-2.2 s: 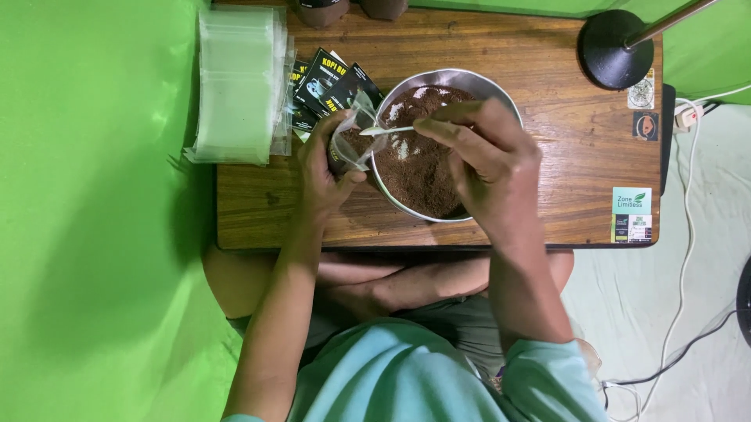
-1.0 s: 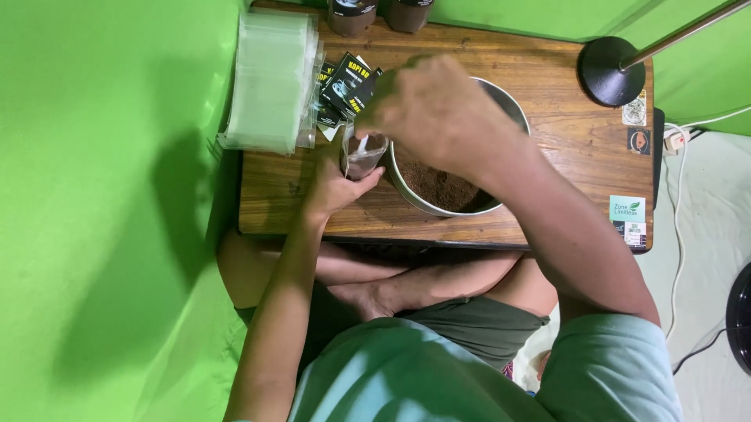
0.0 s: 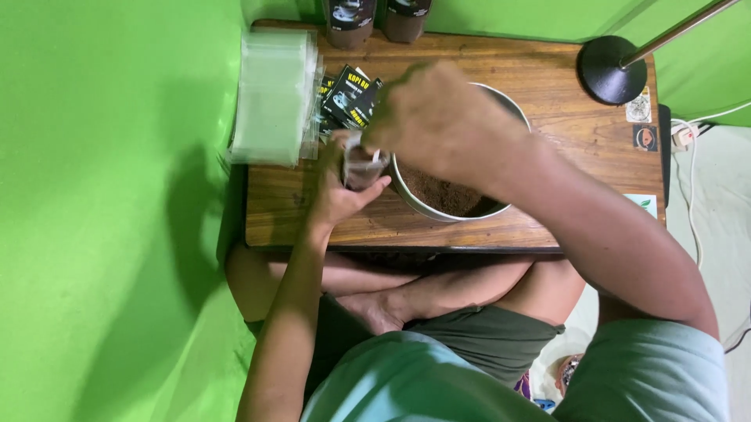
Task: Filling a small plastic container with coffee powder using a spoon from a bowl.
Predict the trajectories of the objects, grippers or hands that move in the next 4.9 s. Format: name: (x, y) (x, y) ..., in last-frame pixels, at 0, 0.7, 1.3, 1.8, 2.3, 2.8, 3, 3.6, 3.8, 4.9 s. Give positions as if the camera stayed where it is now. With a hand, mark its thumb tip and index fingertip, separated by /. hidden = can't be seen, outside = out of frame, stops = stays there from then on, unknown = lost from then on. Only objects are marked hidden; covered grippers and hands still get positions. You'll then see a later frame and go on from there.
small white plastic spoon: (375, 154) hidden hidden hidden hidden hidden (369, 144) (361, 139) (369, 146) (363, 140)
right hand: (417, 122)/(413, 136) (416, 133)/(412, 139) (397, 142)/(398, 165) (403, 129)/(402, 138) (406, 128)/(409, 143) (415, 139)/(413, 146) (396, 111)/(373, 123) (391, 112)/(387, 123) (404, 113)/(383, 126) (419, 113)/(420, 127)

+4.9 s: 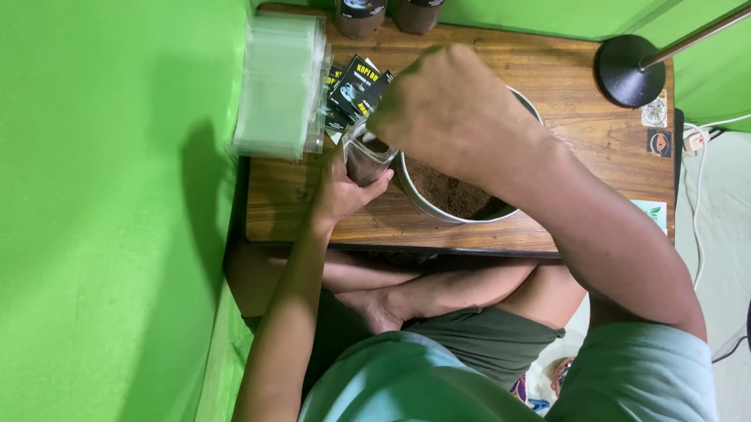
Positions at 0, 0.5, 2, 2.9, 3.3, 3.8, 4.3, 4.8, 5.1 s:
clear plastic pouch of coffee powder: (367, 157) (366, 160) (363, 160) (362, 155) (367, 150) (370, 148) (386, 155) (414, 152) (415, 156)
small white plastic spoon: (368, 137) (373, 154) (375, 154) (365, 140) (367, 137) (370, 139) (394, 146) (446, 147) (447, 153)
left hand: (389, 176)/(373, 128) (388, 179)/(374, 142) (387, 174)/(362, 125) (386, 170)/(356, 127) (384, 167)/(349, 122) (378, 167)/(358, 123) (383, 184)/(367, 141) (384, 176)/(360, 142) (377, 176)/(357, 148)
right hand: (428, 112)/(428, 126) (391, 119)/(387, 131) (406, 124)/(414, 133) (424, 111)/(417, 128) (416, 111)/(384, 114) (388, 110)/(371, 121) (422, 134)/(397, 129) (481, 144)/(465, 147) (484, 156)/(467, 159)

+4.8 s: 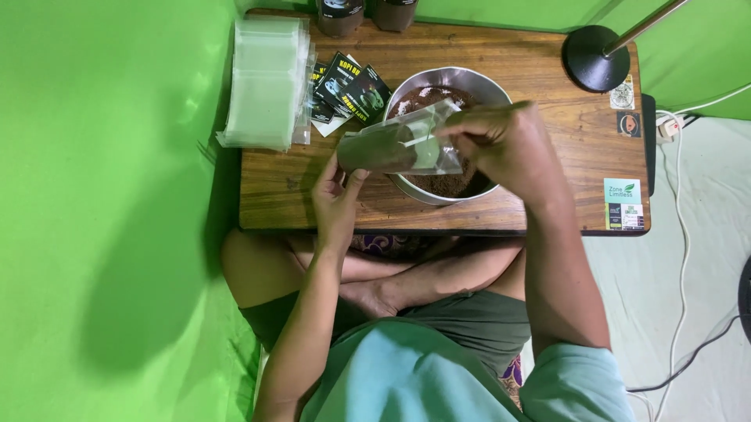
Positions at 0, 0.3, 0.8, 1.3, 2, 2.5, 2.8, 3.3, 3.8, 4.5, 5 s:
clear plastic pouch of coffee powder: (397, 145) (397, 150) (397, 151) (401, 151) (399, 153) (397, 147) (390, 156) (375, 169) (367, 167) (366, 169) (365, 173)
small white plastic spoon: (425, 138) (425, 143) (420, 148) (420, 148) (419, 153) (415, 147) (410, 149) (373, 167) (367, 157) (370, 154) hidden
left hand: (369, 171)/(345, 140) (363, 172)/(343, 146) (364, 176)/(350, 152) (369, 178)/(365, 162) (357, 169)/(359, 153) (357, 169)/(354, 150) (380, 191)/(320, 150) (396, 196)/(364, 149) (394, 200)/(361, 146) (389, 192)/(361, 155) (385, 192)/(361, 147)
right hand: (458, 134)/(443, 136) (460, 144)/(444, 146) (461, 146)/(437, 147) (462, 145)/(443, 153) (461, 148)/(443, 154) (459, 135)/(439, 142) (447, 138)/(430, 145) (399, 142)/(378, 148) (409, 140)/(414, 153) (431, 137)/(431, 150) (391, 139)/(383, 150)

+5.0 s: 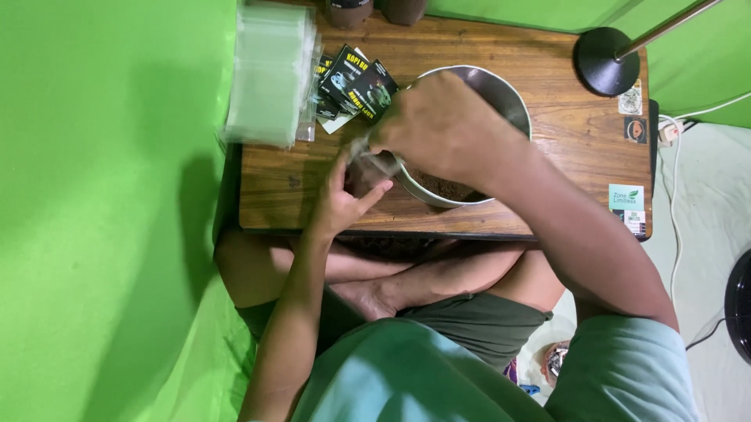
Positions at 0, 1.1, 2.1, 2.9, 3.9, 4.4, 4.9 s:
clear plastic pouch of coffee powder: (370, 168) (360, 162) (365, 158) (359, 154) (356, 164) (363, 163) (362, 161)
left hand: (389, 188)/(367, 141) (389, 178)/(364, 134) (371, 181)/(362, 130) (366, 183)/(357, 129) (393, 193)/(357, 142) (391, 190)/(355, 139) (384, 194)/(364, 148)
right hand: (402, 134)/(393, 145) (408, 140)/(414, 150) (413, 119)/(386, 128) (412, 127)/(416, 138) (411, 144)/(405, 158) (397, 140)/(397, 148) (419, 141)/(418, 153)

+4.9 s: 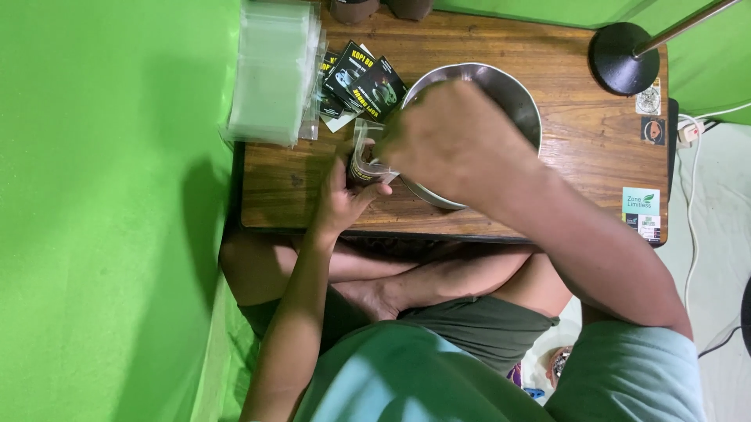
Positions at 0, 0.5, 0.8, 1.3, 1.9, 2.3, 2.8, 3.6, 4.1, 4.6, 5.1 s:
clear plastic pouch of coffee powder: (370, 158) (368, 161) (371, 160) (372, 161) (370, 161) (375, 167) (360, 159) (369, 156) (354, 157) (358, 147) (354, 132)
small white plastic spoon: hidden hidden hidden hidden hidden (387, 168) (395, 150) (409, 118) (461, 135) (454, 128) (458, 123)
left hand: (391, 193)/(372, 145) (401, 187)/(376, 142) (401, 191)/(372, 144) (403, 191)/(377, 146) (403, 191)/(372, 140) (397, 186)/(379, 140) (397, 181)/(363, 132) (398, 181)/(364, 135) (390, 168)/(355, 132) (375, 175)/(351, 126) (375, 152)/(354, 111)
right hand: (428, 140)/(428, 152) (410, 143)/(422, 158) (421, 128)/(422, 143) (419, 138)/(425, 153) (409, 130)/(409, 146) (409, 142)/(394, 157) (399, 139)/(403, 151) (473, 110)/(441, 110) (483, 141)/(476, 131) (475, 132)/(471, 126) (477, 130)/(475, 124)

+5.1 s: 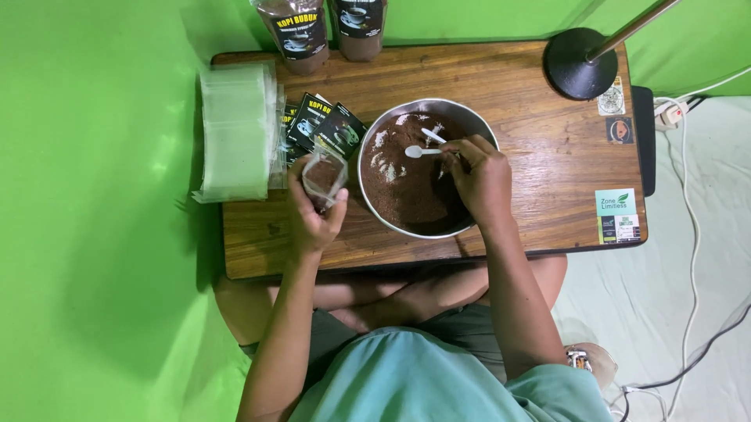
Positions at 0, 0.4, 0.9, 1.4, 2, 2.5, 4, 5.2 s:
clear plastic pouch of coffee powder: (324, 178) (337, 179) (341, 180) (344, 178) (340, 180) (343, 178) (341, 171) (338, 171)
small white plastic spoon: (427, 151) (414, 165) (420, 148) (391, 156) (409, 181) (388, 159) (411, 157) (398, 182)
right hand: (447, 155)/(443, 151) (439, 167)/(434, 166) (445, 153)/(439, 144) (437, 159)/(418, 161) (434, 180)/(426, 179) (424, 166)/(414, 165) (436, 165)/(434, 158) (422, 186)/(410, 180)

